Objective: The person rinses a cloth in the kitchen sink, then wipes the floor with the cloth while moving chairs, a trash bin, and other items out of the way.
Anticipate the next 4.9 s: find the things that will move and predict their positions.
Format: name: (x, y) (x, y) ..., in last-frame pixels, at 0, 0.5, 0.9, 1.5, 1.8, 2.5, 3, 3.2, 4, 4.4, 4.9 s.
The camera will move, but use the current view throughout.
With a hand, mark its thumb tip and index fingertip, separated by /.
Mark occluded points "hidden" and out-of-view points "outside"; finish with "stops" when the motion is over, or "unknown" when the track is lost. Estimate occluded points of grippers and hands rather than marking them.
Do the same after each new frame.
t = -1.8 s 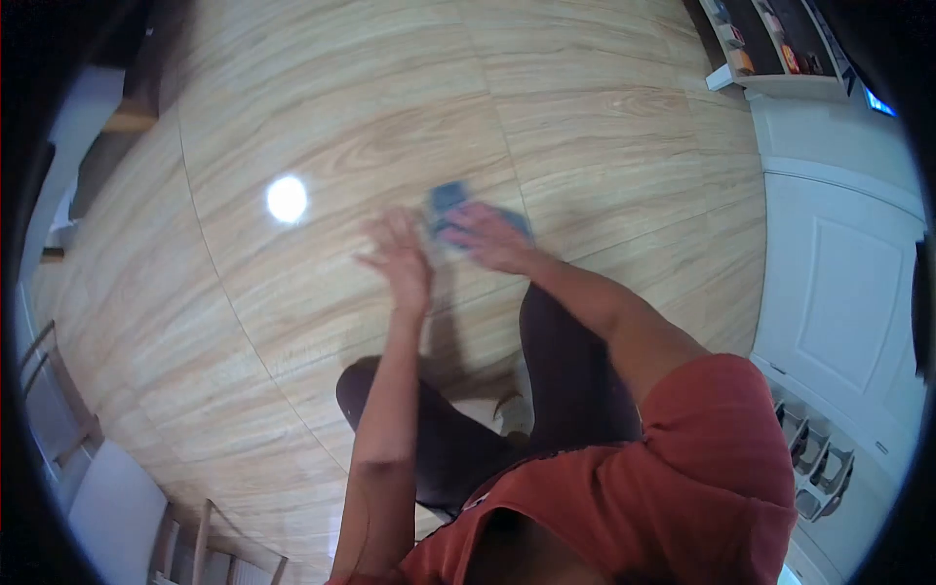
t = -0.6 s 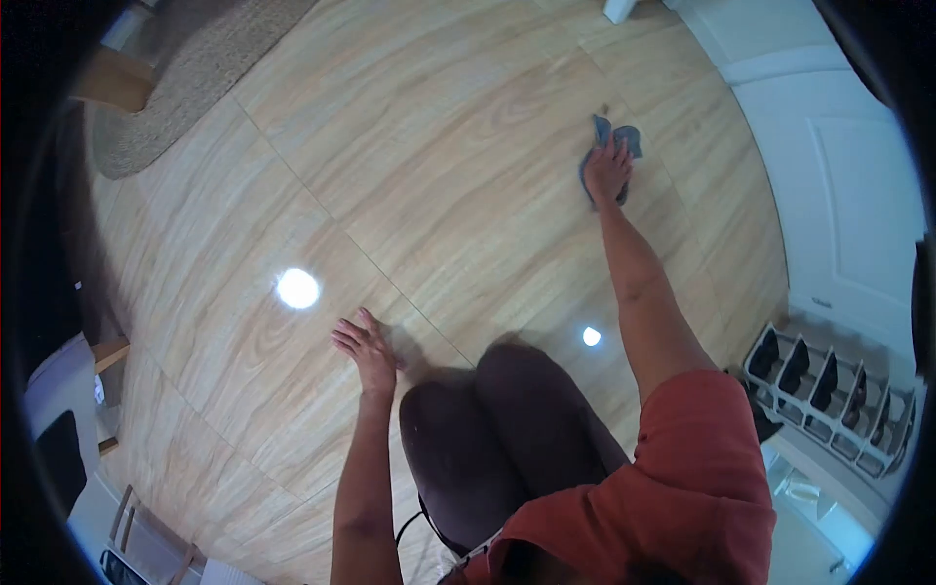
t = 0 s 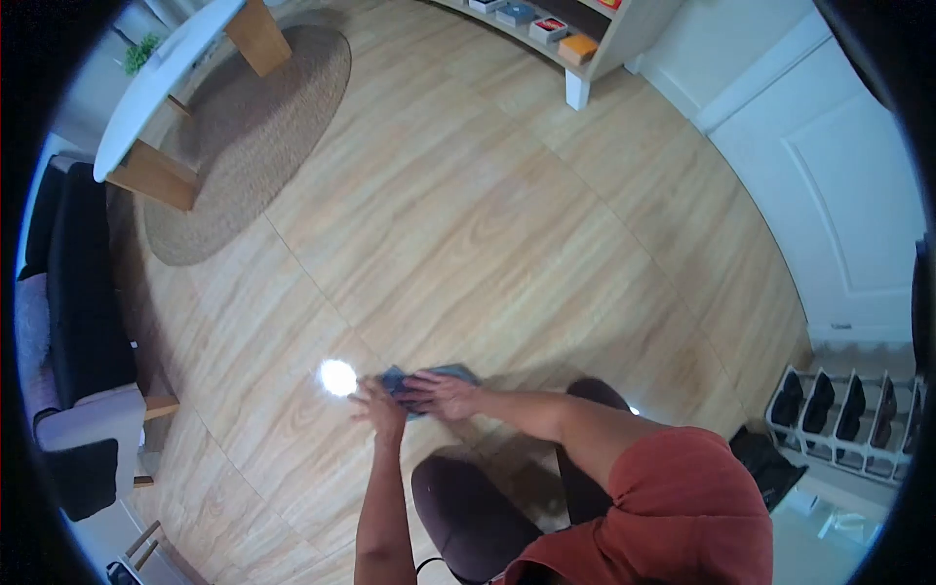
gray cleaning cloth: (424, 389) (584, 144) (355, 243) (548, 95) (576, 170) (622, 127) (675, 124) (677, 205) (702, 308) (757, 239) (744, 291)
left hand: (402, 412)/(370, 379) (456, 302)/(422, 243) (446, 321)/(424, 264) (452, 303)/(423, 239) (452, 302)/(422, 240) (622, 198)/(599, 147) (619, 197)/(604, 148) (617, 201)/(599, 156) (597, 199)/(602, 146) (671, 261)/(683, 221) (681, 281)/(702, 243)
right hand: (426, 412)/(405, 399) (553, 129)/(568, 123) (358, 261)/(339, 255) (521, 101)/(531, 85) (572, 194)/(564, 174) (612, 142)/(604, 125) (661, 136)/(660, 120) (680, 220)/(671, 200) (699, 331)/(694, 315) (745, 240)/(748, 230) (731, 300)/(737, 285)

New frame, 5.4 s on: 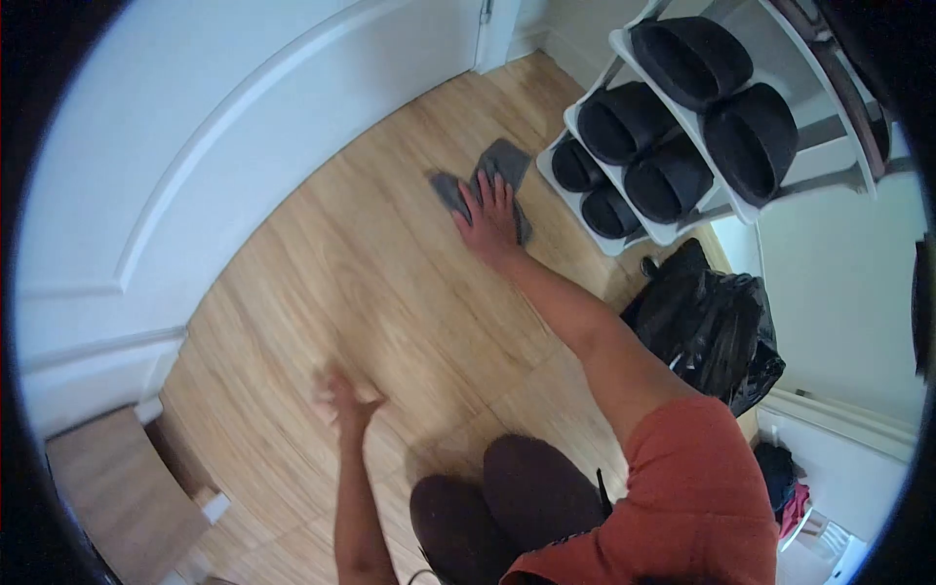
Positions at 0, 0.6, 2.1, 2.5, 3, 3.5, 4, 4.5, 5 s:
gray cleaning cloth: (488, 186) (530, 76) (601, 343) (602, 318) (614, 154) (629, 250) (594, 336) (583, 270) (638, 439)
white shoe rack with slippers: (687, 132) (687, 132) (633, 130) (513, 110) (444, 119) (510, 103) (662, 112) (643, 160) (873, 286)
left hand: (386, 405)/(333, 362) (422, 309)/(387, 241) (537, 148)/(536, 139) (414, 174)/(412, 156) (350, 200)/(351, 186) (416, 173)/(417, 161) (589, 136)/(585, 125) (602, 149)/(582, 143) (715, 434)/(762, 365)
right hand: (456, 213)/(463, 182) (492, 84)/(502, 68) (582, 366)/(591, 340) (571, 331)/(579, 305) (597, 155)/(610, 136) (595, 261)/(616, 243) (577, 368)/(588, 338) (549, 287)/(553, 259) (621, 448)/(621, 430)

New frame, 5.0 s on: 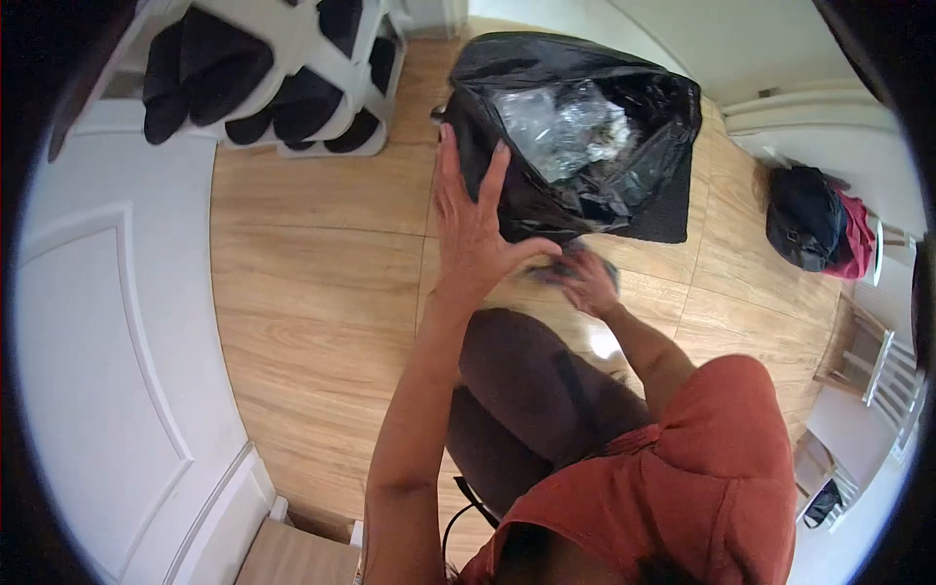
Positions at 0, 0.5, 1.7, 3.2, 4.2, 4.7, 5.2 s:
gray cleaning cloth: (575, 268) (609, 252) (692, 267) (590, 80) (541, 193) (698, 135) (750, 176)
black trash bag: (570, 139) (523, 115) (369, 288) stops
black doormat: (658, 205) (658, 205) (658, 205) (499, 222) (425, 272) (547, 116) (592, 123)
left hand: (559, 250)/(502, 141) (307, 209)/(291, 184) (522, 228)/(483, 197) (548, 279)/(521, 271) (513, 340)/(478, 327) (580, 255)/(543, 241) (594, 229)/(557, 218)
right hand: (563, 288)/(545, 273) (591, 280)/(585, 257) (679, 271)/(683, 253) (569, 83)/(567, 64) (516, 226)/(498, 212) (680, 130)/(689, 112) (746, 153)/(762, 163)

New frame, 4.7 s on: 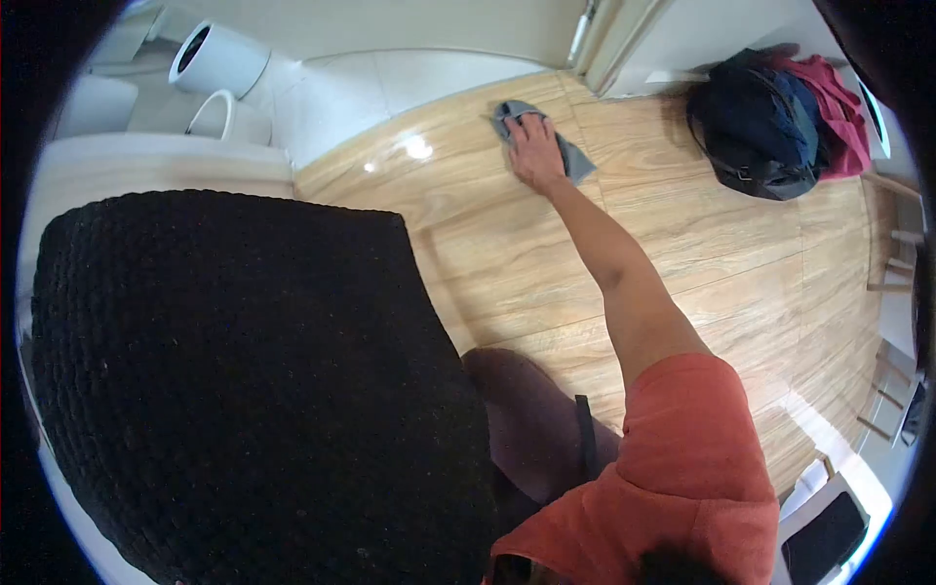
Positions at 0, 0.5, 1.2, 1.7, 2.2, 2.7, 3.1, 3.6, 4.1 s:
gray cleaning cloth: (538, 139) (656, 123) (605, 292) (703, 263) (595, 254) (622, 292) (469, 321) (327, 314) (444, 328)
black trash bag: (306, 445) (306, 445) (306, 445) (306, 445) (306, 445) (306, 445) (306, 445) (300, 438) (274, 447)
black doormat: (256, 388) (319, 320) (466, 284) (522, 203) (456, 218) (444, 218) stops
left hand: (334, 440)/(328, 427) (339, 418)/(331, 407) (469, 370)/(443, 326) (372, 257)/(383, 218) (360, 267)/(354, 268) (359, 318)/(303, 297) (357, 486)/(313, 451) (301, 462)/(254, 429) (251, 509)/(237, 488)
right hand: (514, 150)/(510, 123) (633, 100)/(664, 95) (553, 300)/(553, 281) (692, 253)/(697, 250) (584, 241)/(594, 234) (611, 282)/(622, 269) (459, 338)/(449, 323) (325, 339)/(307, 322) (469, 349)/(439, 350)

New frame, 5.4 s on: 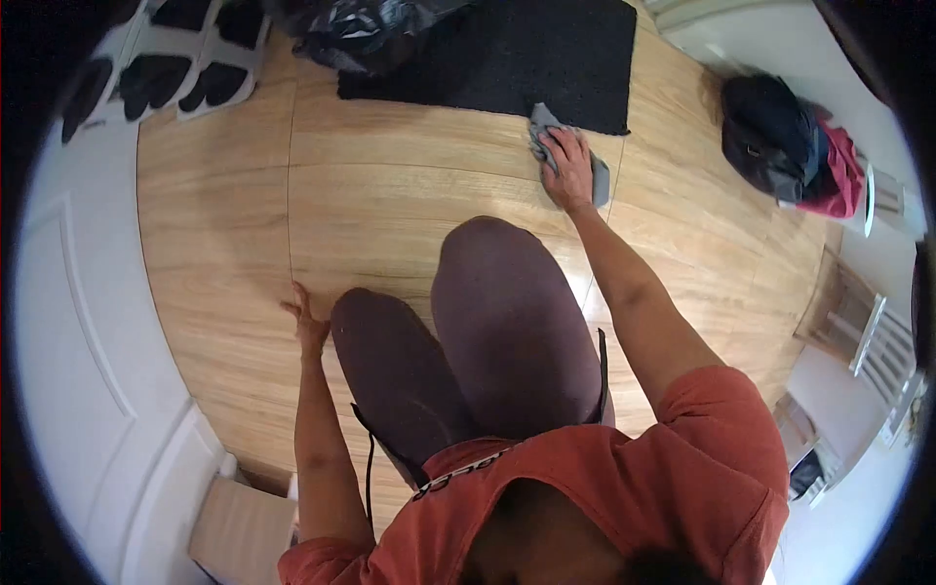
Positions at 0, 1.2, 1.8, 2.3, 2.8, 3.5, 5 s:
gray cleaning cloth: (565, 151) (300, 250) (445, 410) (294, 390) (464, 473) (483, 503) (485, 386)
left hand: (324, 298)/(293, 274) (344, 317)/(293, 289) (463, 472)/(440, 480) (525, 425)/(489, 449) (528, 442)/(518, 455) (534, 464)/(532, 466) (512, 457)/(512, 455)
right hand: (548, 166)/(544, 137) (319, 267)/(298, 265) (472, 420)/(467, 429) (314, 407)/(296, 411) (473, 469)/(472, 478) (502, 500)/(497, 509) (501, 389)/(490, 395)

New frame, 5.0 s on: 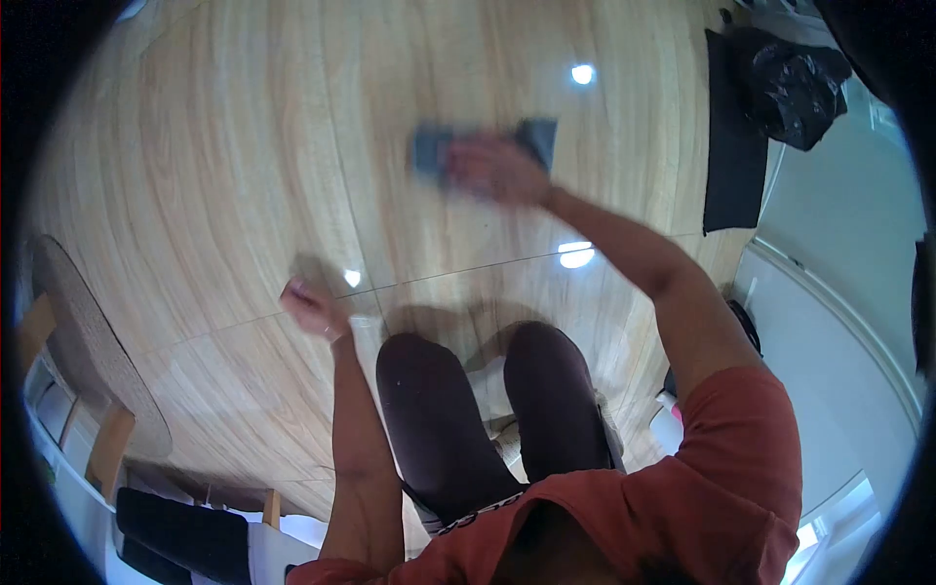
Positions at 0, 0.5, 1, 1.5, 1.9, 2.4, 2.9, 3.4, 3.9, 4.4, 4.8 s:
gray cleaning cloth: (475, 152) (612, 87) (688, 175) outside (476, 233) (308, 200) (320, 439) (247, 293) (294, 480) (309, 400) (390, 456)
left hand: (300, 278)/(298, 277) (476, 158)/(468, 160) (465, 161)/(458, 165) (470, 160)/(460, 160) (416, 255)/(411, 256) (366, 418)/(363, 415) (376, 410)/(360, 408) (371, 416)/(362, 416) (380, 482)/(381, 478) stops
right hand: (479, 178)/(451, 167) (601, 102)/(594, 85) (676, 152)/(685, 151) outside (464, 271)/(436, 267) (285, 225)/(260, 214) (338, 448)/(329, 453) (233, 312)/(215, 294) (306, 487)/(297, 493) (303, 402)/(286, 399) (402, 466)/(391, 469)

